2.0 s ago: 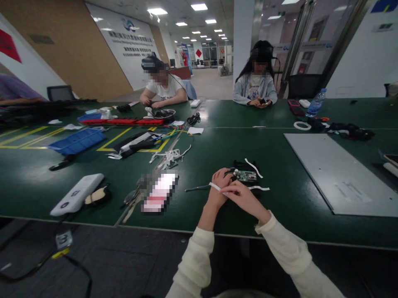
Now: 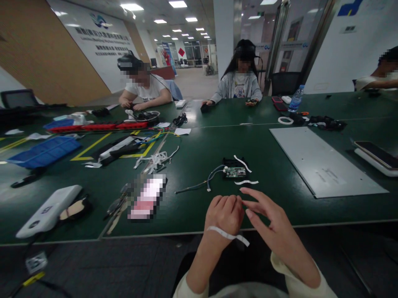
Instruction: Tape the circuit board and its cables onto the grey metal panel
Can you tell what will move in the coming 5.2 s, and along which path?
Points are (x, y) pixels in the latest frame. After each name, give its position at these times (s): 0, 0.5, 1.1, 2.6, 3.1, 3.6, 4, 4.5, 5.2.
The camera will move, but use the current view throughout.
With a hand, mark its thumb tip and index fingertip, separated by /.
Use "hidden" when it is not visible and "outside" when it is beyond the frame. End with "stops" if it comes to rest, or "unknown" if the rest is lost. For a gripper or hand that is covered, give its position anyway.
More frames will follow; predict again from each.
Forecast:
circuit board with black bracket and cables: (235, 172) (235, 172) (235, 172) (233, 166) (230, 168) (226, 174) (225, 177) (221, 178) (236, 175)
grey metal panel: (319, 159) (319, 159) (315, 159) (291, 165) (291, 167) (291, 167) (290, 166) (270, 171) (259, 185)
white tape strip: (243, 163) (243, 163) (243, 163) (242, 154) (239, 155) (234, 160) (235, 162) (231, 163) (247, 162)
white tape strip: (246, 182) (246, 182) (246, 182) (241, 179) (240, 182) (296, 141) (280, 149) (262, 158) (292, 150)
white tape strip: (229, 235) (216, 181) (210, 168) (208, 171) (204, 174) (197, 184) (195, 188) (191, 188) (207, 180)
left hand: (240, 206)/(243, 202) (227, 168)/(228, 172) (230, 174)/(226, 153) (230, 176)/(225, 151) (227, 179)/(221, 152) (223, 186)/(215, 158) (222, 190)/(213, 159) (218, 190)/(209, 160) (233, 188)/(228, 155)
right hand: (248, 212)/(241, 191) (279, 180)/(276, 171) (286, 153)/(292, 150) (262, 172)/(261, 163) (246, 178)/(242, 180) (278, 157)/(277, 153) (274, 162)/(277, 156) (259, 177)/(259, 164) (285, 170)/(284, 158)

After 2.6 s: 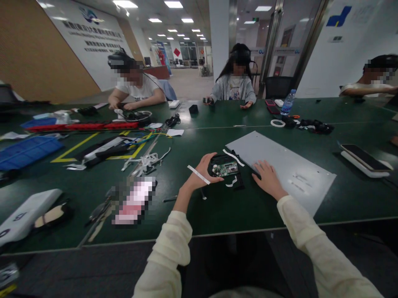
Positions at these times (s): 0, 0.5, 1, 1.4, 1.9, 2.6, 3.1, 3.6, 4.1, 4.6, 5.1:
circuit board with black bracket and cables: (226, 169) (222, 171) (218, 177) (217, 181) (213, 181) (228, 178) (237, 177) (233, 176) stops
grey metal panel: (282, 168) (282, 170) (282, 170) (281, 169) (262, 174) (250, 188) (244, 182) (236, 180) stops
white tape strip: (234, 157) (231, 158) (227, 163) (227, 165) (223, 166) (239, 165) (247, 169) (243, 167) stops
white tape strip: (233, 182) (232, 185) (287, 145) (271, 152) (255, 161) (283, 153) (289, 152) (276, 149) stops
white tape strip: (198, 175) (194, 177) (187, 188) (184, 193) (180, 193) (197, 185) (214, 178) (211, 178) (208, 181) (161, 221) (162, 222)
left hand: (222, 179)/(217, 154) (219, 182)/(213, 155) (214, 190)/(207, 161) (213, 194)/(204, 162) (209, 194)/(200, 163) (224, 192)/(220, 158) (235, 187)/(233, 161) (231, 185)/(229, 160) (226, 189)/(221, 161) (179, 204)/(181, 197) (182, 199)/(182, 195)
right hand: (254, 175)/(254, 165) (238, 182)/(234, 184) (270, 160)/(269, 156) (266, 165)/(269, 159) (252, 180)/(252, 167) (276, 173)/(276, 161) (277, 171)/(280, 158) (266, 170)/(268, 156) stops

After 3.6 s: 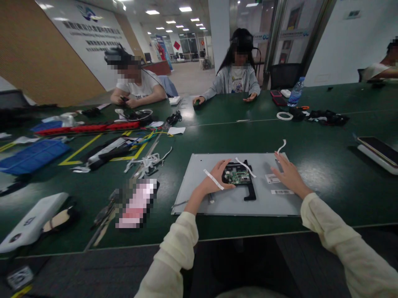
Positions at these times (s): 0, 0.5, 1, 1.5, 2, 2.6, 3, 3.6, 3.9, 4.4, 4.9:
white tape strip: (283, 146) (284, 145) (285, 146) (285, 147) (285, 146) (278, 144) (273, 144) (252, 148) (255, 151) (253, 168) (253, 170)
white tape strip: (213, 180) (210, 183) (162, 226) (163, 228) (223, 191) (223, 186) (232, 178) (235, 170) (235, 170) (230, 171) (232, 184)
left hand: (235, 187)/(231, 159) (230, 190)/(224, 160) (181, 207)/(182, 200) (183, 203)/(183, 198) (236, 183)/(228, 167) (235, 179)/(231, 167) (241, 171)/(241, 161) (241, 164)/(243, 162) (241, 165)/(241, 161) (239, 160)/(240, 152) (246, 175)/(247, 176)
right hand: (273, 169)/(275, 153) (273, 168)/(275, 153) (274, 169)/(276, 154) (274, 168)/(277, 154) (273, 168)/(275, 153) (267, 166)/(269, 151) (265, 164)/(263, 154) (252, 169)/(245, 157) (254, 170)/(248, 158) (259, 167)/(256, 162) (252, 178)/(248, 172)

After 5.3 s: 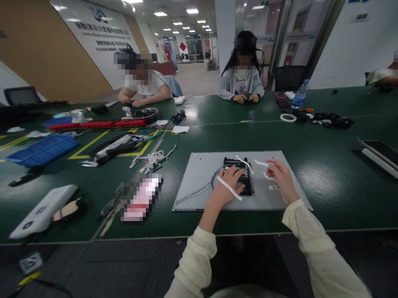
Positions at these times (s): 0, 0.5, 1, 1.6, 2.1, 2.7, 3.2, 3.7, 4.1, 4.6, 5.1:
white tape strip: (246, 164) (246, 164) (246, 164) (246, 164) (246, 162) (246, 162) (249, 150) (248, 162) stops
white tape strip: (261, 163) (268, 158) (263, 155) (258, 155) (259, 155) (258, 154) (259, 153) (258, 153) (256, 153) (256, 152) (255, 157)
white tape strip: (229, 188) (232, 184) (232, 183) (232, 183) (230, 161) (231, 156) (228, 152) (231, 157) (232, 157) (237, 161) (238, 164)
left hand: (242, 185)/(245, 171) (242, 181)/(244, 170) (242, 180)/(244, 169) (242, 179)/(244, 168) (241, 158)/(240, 151) (237, 154)/(237, 154) (242, 142)/(242, 143) (237, 153)/(239, 154) (236, 153)/(239, 153) (242, 158)/(244, 159) (241, 161)/(242, 160)
right hand: (270, 165)/(266, 162) (270, 165)/(268, 158) (257, 174)/(254, 165) (255, 172)/(253, 168) (256, 171)/(253, 166) (255, 170)/(252, 165) (255, 167)/(254, 161) (255, 170)/(252, 163) (253, 172)/(248, 164) (253, 173)/(248, 163) (253, 179)/(249, 169)

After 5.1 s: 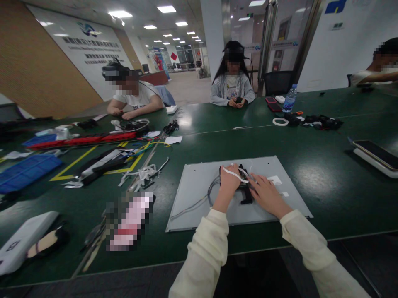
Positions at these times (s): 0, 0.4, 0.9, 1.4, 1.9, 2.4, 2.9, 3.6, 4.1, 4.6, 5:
white tape strip: (251, 166) (259, 170) (256, 190) (250, 192) (249, 192) (247, 192) (245, 194) (249, 194) (253, 194) stops
white tape strip: (235, 175) (235, 175) (230, 195) (231, 198) (237, 201) (232, 203) (228, 206) (231, 200) (220, 186) (209, 188) (206, 191)
left hand: (238, 171)/(238, 169) (239, 172)/(238, 167) (246, 181)/(250, 181) (245, 191)/(244, 195) (243, 192)/(241, 193) (237, 195)/(235, 193) (232, 195)/(231, 196) (225, 196)/(227, 196) (211, 208)/(209, 199) (204, 207)/(210, 198) (205, 207)/(211, 196)
right hand: (252, 190)/(246, 179) (256, 193)/(252, 184) (263, 188)/(261, 182) (254, 189)/(252, 181) (253, 189)/(252, 183) (256, 190)/(259, 185) (259, 194)/(255, 186) (248, 205)/(243, 203) (222, 186)/(218, 180) (217, 199)/(210, 198) (215, 202)/(209, 201)

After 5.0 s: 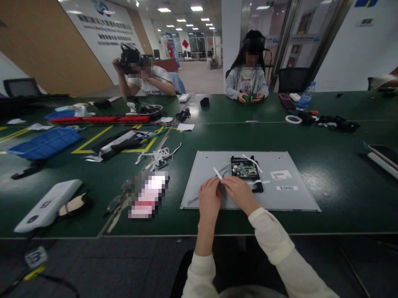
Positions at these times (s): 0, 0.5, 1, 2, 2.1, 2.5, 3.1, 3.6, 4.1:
circuit board with black bracket and cables: (244, 169) (244, 169) (244, 169) (244, 169) (244, 169) (244, 169) (244, 169) (245, 170) (257, 158)
grey metal panel: (247, 180) (247, 180) (247, 180) (247, 180) (247, 180) (247, 180) (247, 180) (247, 181) (263, 170)
white tape strip: (253, 161) (253, 161) (253, 161) (253, 161) (253, 161) (253, 161) (253, 161) (255, 162) (266, 153)
white tape strip: (262, 181) (262, 181) (262, 181) (262, 181) (262, 181) (262, 181) (262, 181) (262, 183) (269, 170)
white tape strip: (218, 174) (219, 173) (219, 173) (221, 179) (221, 179) (222, 180) (220, 179) (221, 179) (233, 160)
left hand: (216, 188)/(222, 180) (217, 189)/(221, 177) (219, 187)/(222, 175) (218, 174)/(219, 167) (218, 173)/(219, 166) (218, 174)/(220, 166) (214, 171)/(212, 161) (207, 173)/(199, 161) (211, 174)/(206, 161)
right hand: (226, 185)/(220, 183) (226, 186)/(220, 184) (226, 187)/(220, 184) (226, 200)/(219, 192) (226, 200)/(219, 192) (228, 201)/(220, 193) (224, 212)/(221, 193) (224, 213)/(219, 194) (232, 183)/(233, 167)

